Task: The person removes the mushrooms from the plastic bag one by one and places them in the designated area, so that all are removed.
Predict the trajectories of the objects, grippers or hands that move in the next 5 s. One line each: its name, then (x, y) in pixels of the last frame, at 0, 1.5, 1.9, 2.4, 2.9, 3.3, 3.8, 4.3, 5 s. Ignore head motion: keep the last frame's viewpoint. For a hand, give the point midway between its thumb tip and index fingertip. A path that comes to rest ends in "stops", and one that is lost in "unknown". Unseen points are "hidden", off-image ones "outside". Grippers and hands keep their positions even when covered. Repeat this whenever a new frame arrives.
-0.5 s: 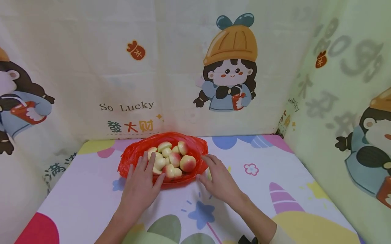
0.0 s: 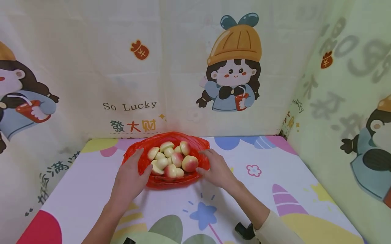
cream mushroom with pink cap: (190, 163) (190, 163) (189, 163) (189, 163) (189, 162) (190, 162) (191, 159) (197, 153) (219, 142)
left hand: (144, 159) (128, 152) stops
right hand: (196, 162) (188, 157) (187, 158) (187, 161) (187, 162) (187, 161) (188, 159) (194, 153) (217, 141)

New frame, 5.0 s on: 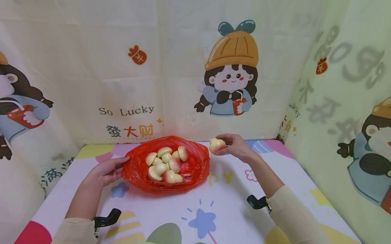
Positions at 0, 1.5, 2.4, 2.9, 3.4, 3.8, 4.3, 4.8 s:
cream mushroom with pink cap: (218, 146) (223, 155) (224, 155) stops
right hand: (216, 146) (222, 154) (225, 152) (225, 142) (214, 142) (205, 145) (193, 149) (183, 153)

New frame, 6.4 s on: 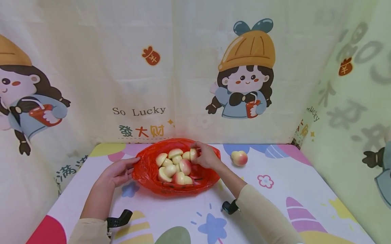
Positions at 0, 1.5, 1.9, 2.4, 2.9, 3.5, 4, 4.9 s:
cream mushroom with pink cap: (191, 155) (197, 154) (206, 152) (218, 152) (226, 152) (234, 159) (236, 164) (237, 168)
right hand: (190, 155) (197, 154) (207, 152) (219, 152) (228, 154) (236, 160) (238, 166) (239, 170)

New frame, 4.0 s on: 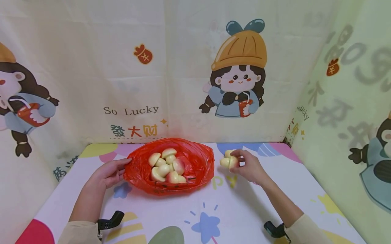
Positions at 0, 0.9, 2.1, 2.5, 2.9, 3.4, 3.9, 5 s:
right hand: (231, 164) (232, 168) (232, 167) (231, 168) (231, 168) (231, 166) (228, 161) (208, 158)

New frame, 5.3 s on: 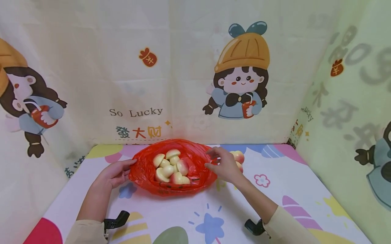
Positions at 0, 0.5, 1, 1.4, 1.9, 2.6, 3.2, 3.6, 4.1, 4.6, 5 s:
cream mushroom with pink cap: (181, 167) (181, 167) (181, 167) (181, 167) (181, 167) (181, 168) (182, 168) (183, 168) (186, 167) (190, 166) (197, 161)
right hand: (205, 160) (192, 162) (183, 165) (180, 166) (177, 168) (177, 170) (180, 169) (182, 168) (185, 167) (190, 165) (197, 160)

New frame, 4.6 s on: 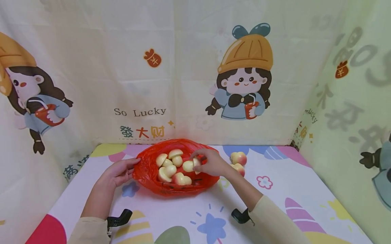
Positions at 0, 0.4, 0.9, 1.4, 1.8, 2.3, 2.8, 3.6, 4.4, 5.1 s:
cream mushroom with pink cap: (192, 165) (200, 160) (209, 157) (218, 153) (227, 151) (236, 150) (244, 150) (251, 149) (255, 153) (253, 157)
right hand: (192, 165) (199, 160) (209, 155) (218, 152) (227, 149) (237, 147) (246, 147) (254, 146) (257, 150) (254, 154)

